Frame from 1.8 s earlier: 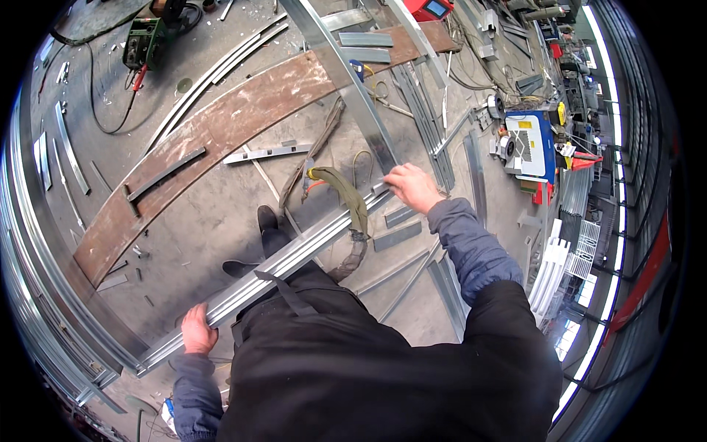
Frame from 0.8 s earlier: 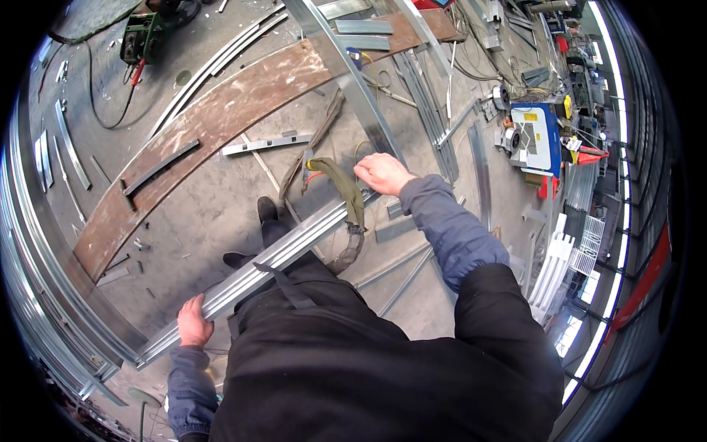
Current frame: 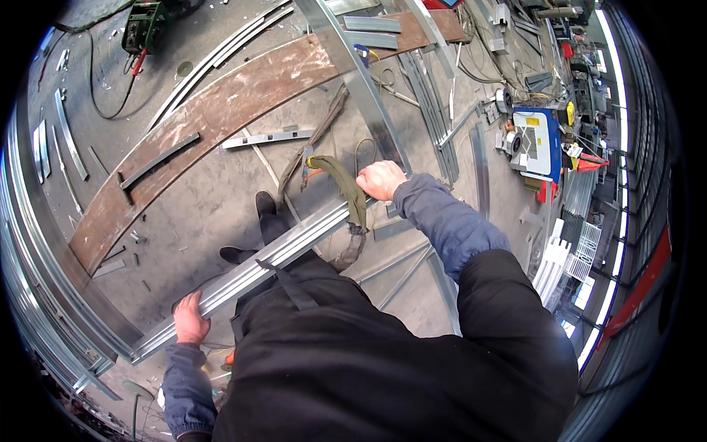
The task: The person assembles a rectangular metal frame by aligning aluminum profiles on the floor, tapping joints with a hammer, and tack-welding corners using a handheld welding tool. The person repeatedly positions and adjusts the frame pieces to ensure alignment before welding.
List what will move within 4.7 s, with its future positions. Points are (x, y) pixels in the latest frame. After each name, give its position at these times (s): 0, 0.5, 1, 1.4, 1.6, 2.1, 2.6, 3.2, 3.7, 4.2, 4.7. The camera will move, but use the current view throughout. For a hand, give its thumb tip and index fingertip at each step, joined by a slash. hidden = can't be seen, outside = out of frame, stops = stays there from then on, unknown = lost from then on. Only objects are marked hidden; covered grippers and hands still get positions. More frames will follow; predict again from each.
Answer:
left hand: (202, 315)/(198, 293) (204, 313)/(199, 292) (204, 315)/(198, 292) (202, 314)/(197, 291) (203, 315)/(198, 292) (251, 289)/(240, 260) (260, 282)/(251, 253) stops

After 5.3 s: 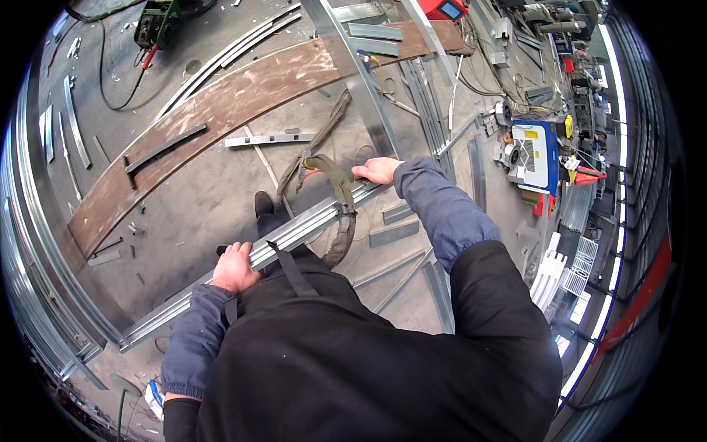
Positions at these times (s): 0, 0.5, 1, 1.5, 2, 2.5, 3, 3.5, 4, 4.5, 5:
hammer with long dark metal handle: (164, 148) (164, 148) (164, 148) (164, 148) (164, 148) (164, 148) (164, 148) (164, 148) (161, 144) (153, 249) (160, 321)
small rectangular metal block: hidden hidden (395, 163) (383, 167) (350, 156) (146, 321) (147, 323) (143, 317) (149, 325) stops
left hand: (254, 271)/(249, 244) (254, 272)/(249, 244) (253, 271)/(248, 244) (258, 271)/(252, 246) (262, 267)/(256, 248) (227, 276)/(218, 263) (220, 279)/(213, 262) (208, 290)/(207, 271) (214, 281)/(211, 277) (216, 280)/(213, 277) (213, 272)/(204, 258)
right hand: (356, 179)/(358, 180) (354, 175)/(357, 170) (401, 162)/(392, 152) (388, 189)/(381, 173) (357, 170)/(355, 156) (157, 322)/(153, 315) (157, 322)/(153, 317) (149, 317)/(154, 305) (162, 146)/(158, 126) (153, 251)/(151, 245) (165, 321)/(151, 322)

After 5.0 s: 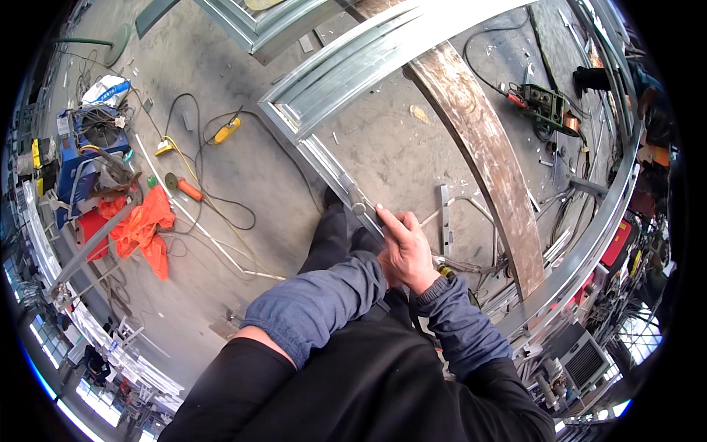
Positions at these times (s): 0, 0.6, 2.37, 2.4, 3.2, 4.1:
hammer with long dark metal handle: (389, 230) (403, 227) (390, 226) (390, 226) (401, 220) (401, 221)
right hand: (384, 233)/(378, 208) (394, 226)/(390, 201) (386, 227)/(380, 204) (386, 227)/(379, 204) (394, 219)/(389, 196) (394, 220)/(389, 198)

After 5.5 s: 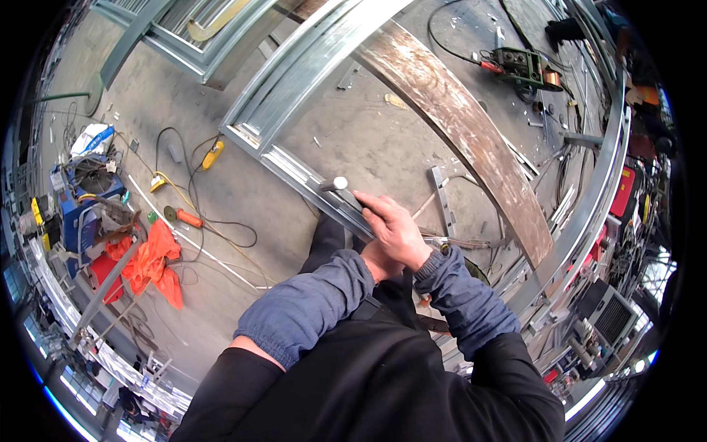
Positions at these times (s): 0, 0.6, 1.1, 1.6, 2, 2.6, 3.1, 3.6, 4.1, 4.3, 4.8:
hammer with long dark metal handle: (367, 213) (492, 158) (491, 166) stops
small rectangular metal block: (316, 182) (316, 182) (316, 182) (316, 182) (316, 182) (316, 182) (327, 192) (323, 183) (454, 115) stops
left hand: (407, 254)/(414, 237) (388, 258)/(394, 245) (382, 261)/(391, 245) (384, 259)/(392, 242) (366, 245)/(376, 228) (368, 245)/(377, 228) (383, 240)/(386, 226) (378, 241)/(382, 225) (364, 247)/(376, 229) (362, 246)/(374, 229) (359, 244)/(372, 225)
right hand: (365, 214)/(356, 194) (485, 155)/(489, 147) (481, 171)/(491, 155) (410, 280)/(423, 251) (408, 277)/(420, 254) (406, 251)/(411, 239) (330, 198)/(332, 188) (333, 194)/(340, 181) (455, 124)/(462, 115) (490, 176)/(497, 166) (474, 264)/(480, 270)

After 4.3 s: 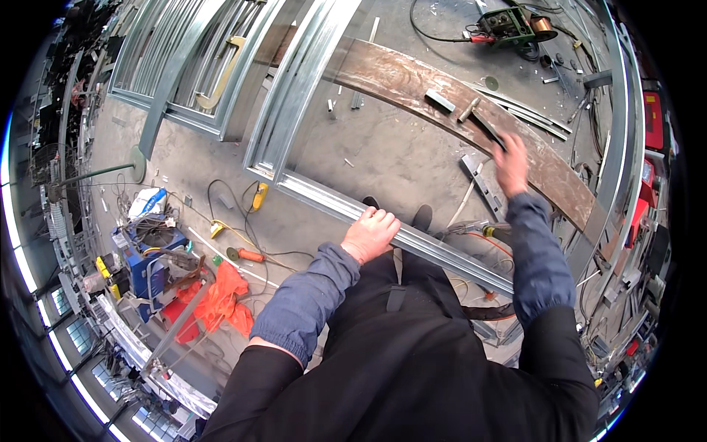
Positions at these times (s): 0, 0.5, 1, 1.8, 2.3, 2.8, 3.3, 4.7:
handheld welding gun with sleeved cable: (482, 229) (482, 229) (482, 225) (428, 167) (470, 161) (412, 181) (383, 186) (364, 185)
left hand: (388, 244)/(393, 226) (384, 242)/(391, 222) (382, 243)/(390, 221) (489, 232)/(503, 222) (519, 298)/(525, 266) (399, 247)/(403, 213) (400, 240)/(397, 228) (400, 243)/(408, 216)
right hand: (498, 147)/(502, 135) (519, 245)/(528, 251) (514, 257)/(512, 250) (531, 356)/(533, 329) (491, 196)/(467, 181) (415, 209)/(405, 203) (378, 203)/(378, 202) (355, 196)/(357, 195)

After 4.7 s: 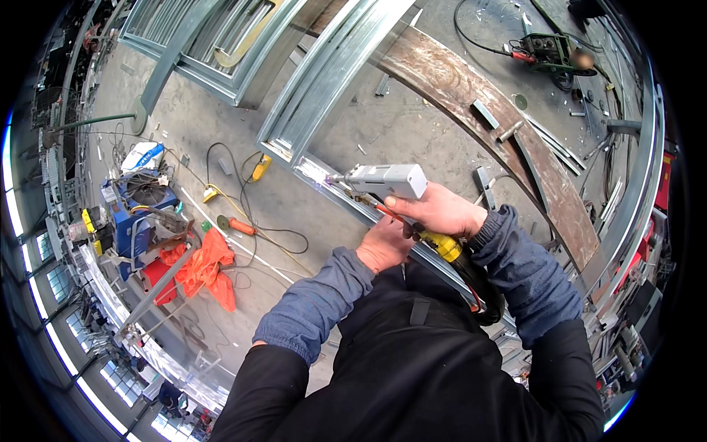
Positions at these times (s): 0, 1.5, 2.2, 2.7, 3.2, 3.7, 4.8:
handheld welding gun with sleeved cable: (388, 186) (390, 191) (421, 199) (541, 277) (539, 301) (546, 299) (505, 285)
left hand: (412, 252)/(426, 226) (413, 250)/(422, 229) (407, 253)/(412, 232) (406, 255)/(409, 234) (413, 263)/(423, 235) (480, 311)/(483, 289) (480, 308)/(487, 291)
right hand: (387, 204)/(384, 200) (390, 209)/(389, 206) (425, 221)/(413, 209) (537, 294)/(527, 300) (536, 319)/(528, 300) (542, 319)/(535, 303) (506, 305)/(496, 291)

